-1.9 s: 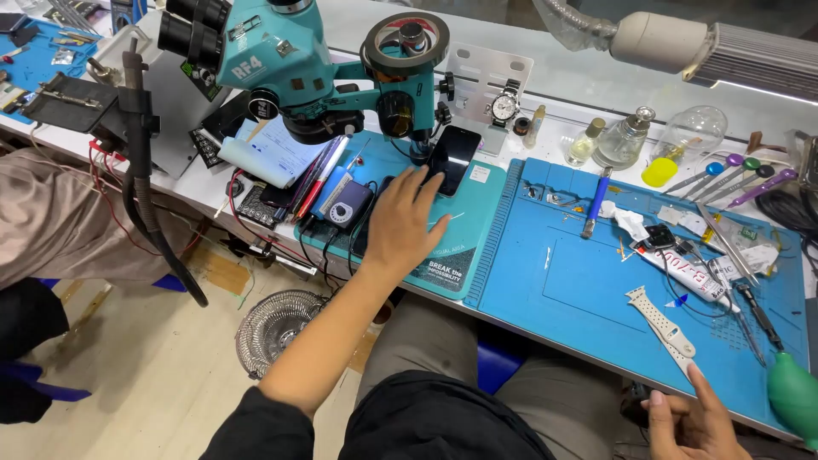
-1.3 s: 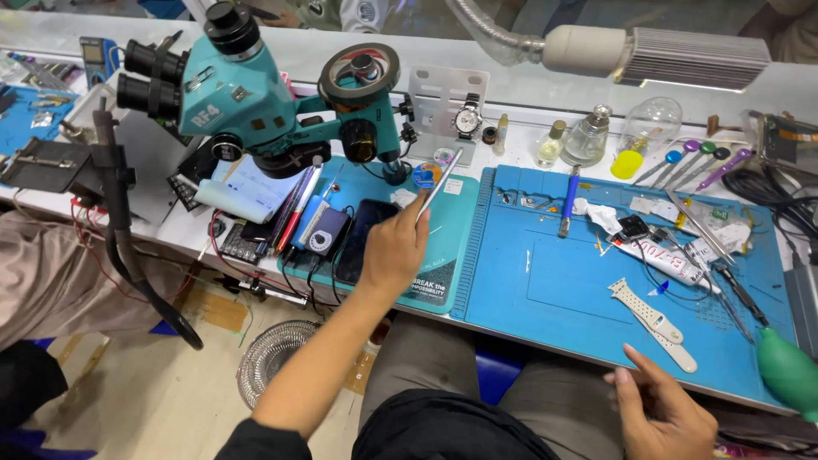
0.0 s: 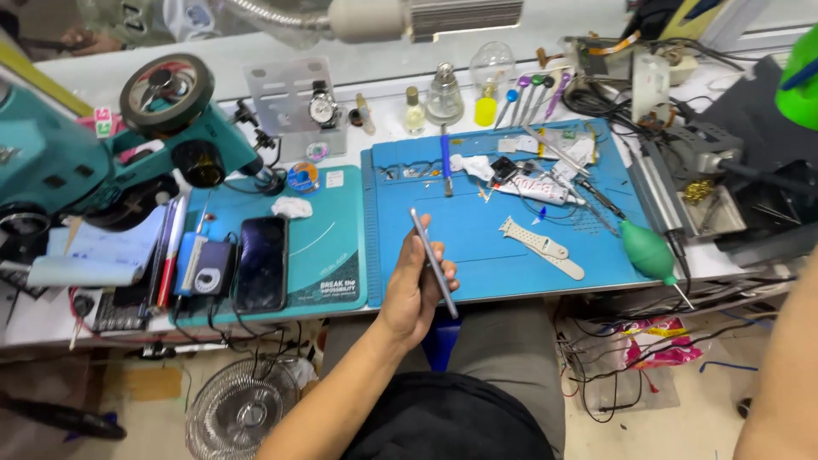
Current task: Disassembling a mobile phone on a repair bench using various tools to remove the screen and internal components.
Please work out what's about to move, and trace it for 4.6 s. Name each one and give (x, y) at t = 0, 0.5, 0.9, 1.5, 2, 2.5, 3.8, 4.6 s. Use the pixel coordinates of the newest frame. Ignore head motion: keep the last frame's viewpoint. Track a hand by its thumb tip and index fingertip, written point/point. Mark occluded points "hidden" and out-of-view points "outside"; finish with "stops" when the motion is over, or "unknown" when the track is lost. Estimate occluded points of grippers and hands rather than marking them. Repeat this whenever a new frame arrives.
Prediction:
silver-backed smartphone: (433, 262) (431, 267) (427, 259) (423, 257) (409, 253) (410, 263) (434, 254) (404, 228)
left hand: (414, 241)/(427, 222) (417, 242)/(425, 225) (430, 255)/(421, 235) (435, 261)/(412, 222) (413, 244)/(392, 220) (410, 254)/(393, 235) (426, 263)/(411, 257) (419, 230)/(409, 225)

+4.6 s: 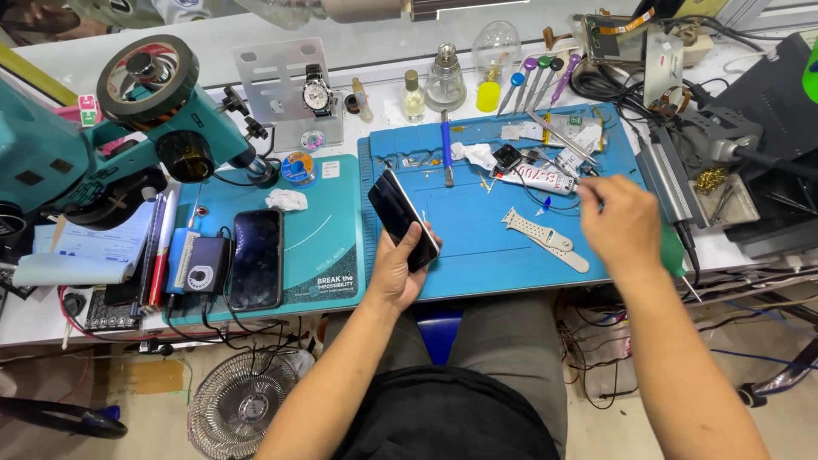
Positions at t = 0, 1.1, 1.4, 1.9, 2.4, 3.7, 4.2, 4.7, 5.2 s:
silver-backed smartphone: (403, 220) (387, 227) (386, 227) (381, 225) (382, 226) (388, 231) (391, 230) (399, 229) (419, 226)
small black smartwatch body: (506, 156) (506, 156) (503, 163) (515, 158) (529, 152) stops
SIM ejector pin: hidden hidden hidden hidden hidden (436, 245) (436, 246) (483, 216) hidden
left hand: (418, 222)/(408, 216) (397, 222)/(398, 229) (392, 221)/(396, 229) (390, 221)/(390, 228) (392, 224)/(391, 230) (410, 235)/(407, 239) (413, 236)/(409, 239) (430, 232)/(419, 226) (439, 244)/(407, 207)
right hand: (581, 190)/(579, 187) (514, 165)/(526, 140) (496, 172)/(499, 152) (480, 148)/(481, 144) (432, 162)/(430, 162) (444, 248)/(451, 238) (441, 248)/(448, 241) (479, 224)/(476, 212) (519, 211)/(505, 207)

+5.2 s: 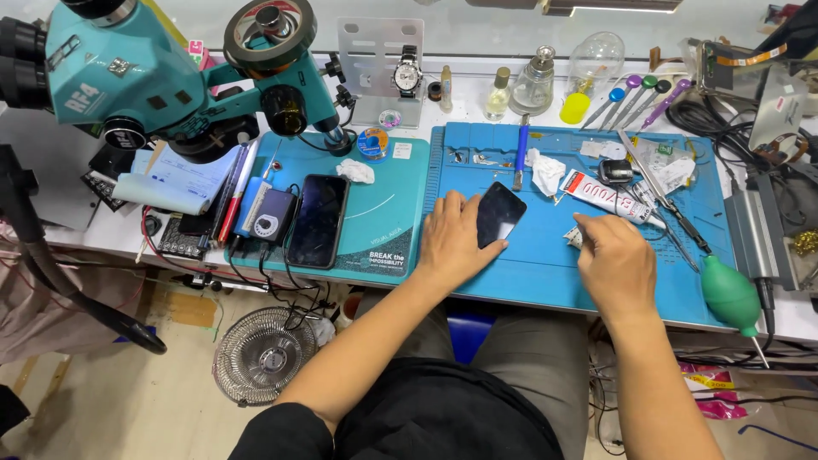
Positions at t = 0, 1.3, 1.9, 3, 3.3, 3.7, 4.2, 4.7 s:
silver-backed smartphone: (493, 218) (512, 216) stops
black smartphone: (318, 221) (371, 204) (423, 223) (405, 216) (422, 219) (458, 221) (485, 233) (487, 239)
green rubber air blower: (730, 294) (730, 294) (730, 294) (743, 197) (735, 178) (721, 148) stops
left hand: (499, 243)/(475, 200) (398, 220)/(350, 161) (459, 251)/(403, 158) (438, 241)/(385, 154) (454, 246)/(408, 153) (488, 261)/(462, 157) (498, 280)/(508, 180) (489, 283)/(511, 188)
right hand: (589, 228)/(576, 221) (434, 226)/(431, 209) (465, 211)/(446, 246) (738, 230)/(771, 196) (665, 140)/(673, 121) (480, 184)/(465, 218) (519, 210)/(498, 207) (515, 226)/(498, 216)

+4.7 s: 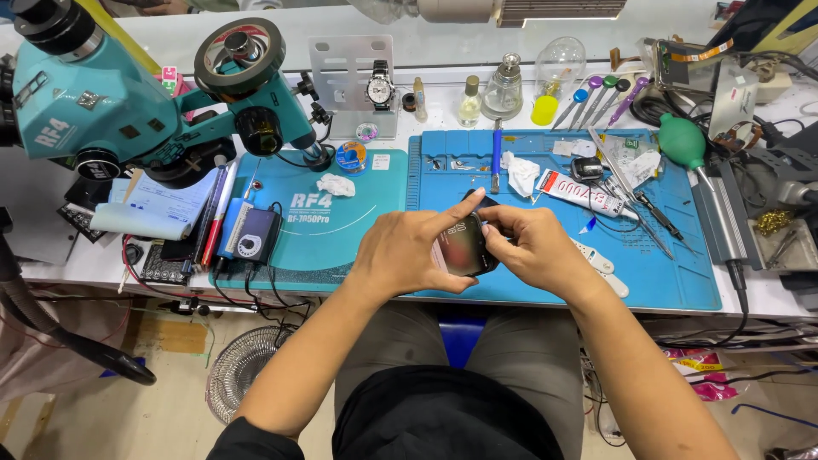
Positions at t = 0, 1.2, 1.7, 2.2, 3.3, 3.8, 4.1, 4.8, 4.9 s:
silver-backed smartphone: (492, 212) (492, 212) (492, 212) (492, 212) (492, 212) (492, 212) (476, 221) stops
black smartphone: (464, 245) (278, 204) (240, 224) (284, 188) (376, 213) (327, 214) (311, 228) stops
phone case with orange lining: hidden (395, 232) (370, 229) (368, 233) (381, 211) (332, 211) (314, 229) stops
small crumpled white tissue: (336, 185) (336, 185) (336, 185) (336, 185) (336, 185) (295, 174) stops
left hand: (469, 288)/(482, 194) (243, 211)/(227, 129) (239, 243)/(187, 149) (336, 207)/(270, 127) (400, 236)/(373, 173) (365, 210)/(334, 171) (486, 246)/(456, 191) (477, 213)/(477, 206) (474, 213)/(477, 207)
right hand: (491, 230)/(475, 222) (441, 204)/(433, 205) (352, 254)/(350, 251) (362, 235)/(354, 228) (632, 235)/(629, 232) (639, 236)/(642, 231) (574, 236)/(581, 237) (516, 213)/(521, 218) (509, 216)/(517, 221)

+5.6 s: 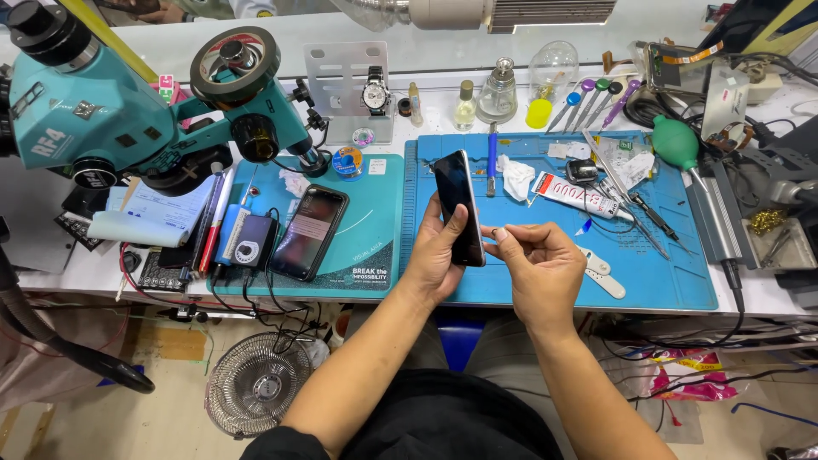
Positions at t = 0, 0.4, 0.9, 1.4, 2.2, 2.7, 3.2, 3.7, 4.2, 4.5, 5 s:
silver-backed smartphone: (459, 208) (459, 209) (459, 209) (472, 231) (456, 239) (456, 239) (456, 239) (456, 239) (456, 239) (462, 236) (470, 224)
black smartphone: (309, 233) (309, 233) (309, 233) (309, 233) (318, 228) (345, 222) (363, 226) (460, 237) (739, 250) (729, 253) (726, 254)
phone case with orange lining: (312, 234) (312, 234) (312, 234) (312, 234) (320, 228) (345, 222) (363, 226) (460, 237) (743, 250) (733, 253) (730, 254)
left hand: (465, 205)/(459, 193) (470, 207)/(457, 192) (472, 204)/(453, 186) (479, 252)/(460, 208) (347, 241)/(288, 200) (366, 203)/(306, 194) (329, 178)/(329, 174) (396, 216)/(409, 194) (439, 245)/(434, 208) (472, 264)/(450, 210) (476, 249)/(452, 214)
right hand: (498, 230)/(506, 236) (498, 229)/(506, 232) (495, 228)/(502, 231) (496, 197)/(497, 193) (390, 238)/(387, 229) (373, 247)/(368, 245) (391, 239)/(392, 240) (491, 268)/(502, 251) (736, 293)/(775, 314) (723, 293)/(792, 294) (524, 266)/(521, 255)

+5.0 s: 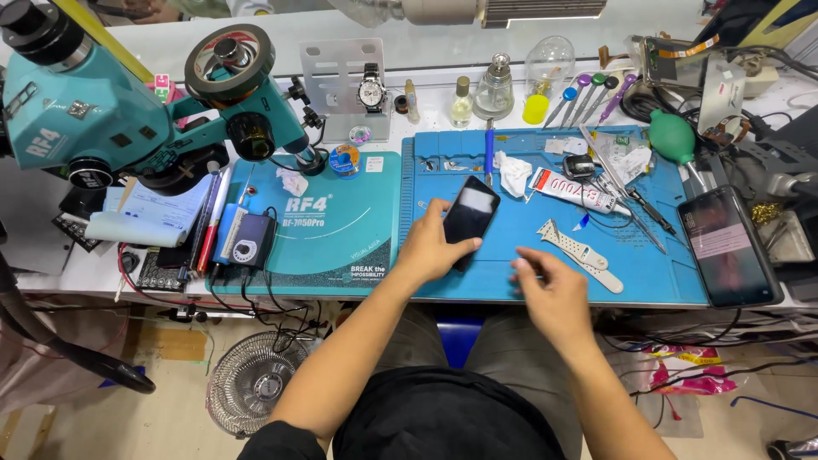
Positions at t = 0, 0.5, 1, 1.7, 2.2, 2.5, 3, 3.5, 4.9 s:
silver-backed smartphone: (469, 220) (447, 207) (438, 202) (430, 195) (422, 195) (419, 193) (423, 198) (392, 187) (379, 192)
small white SIM tray: hidden hidden (467, 220) (462, 212) (456, 211) (452, 211) (452, 221) hidden (438, 210)
left hand: (475, 245)/(451, 211) (462, 214)/(436, 200) (454, 204)/(431, 195) (448, 197)/(422, 190) (442, 197)/(416, 189) (441, 199)/(413, 191) (444, 200)/(420, 195) (410, 189)/(387, 188) (396, 198)/(379, 191)
right hand: (524, 261)/(520, 251) (473, 233)/(469, 235) (471, 224)/(466, 226) (470, 207)/(465, 219) (465, 205)/(461, 215) (459, 206)/(459, 216) (459, 220)/(453, 216) (451, 198)/(445, 197) (543, 226)/(537, 218)

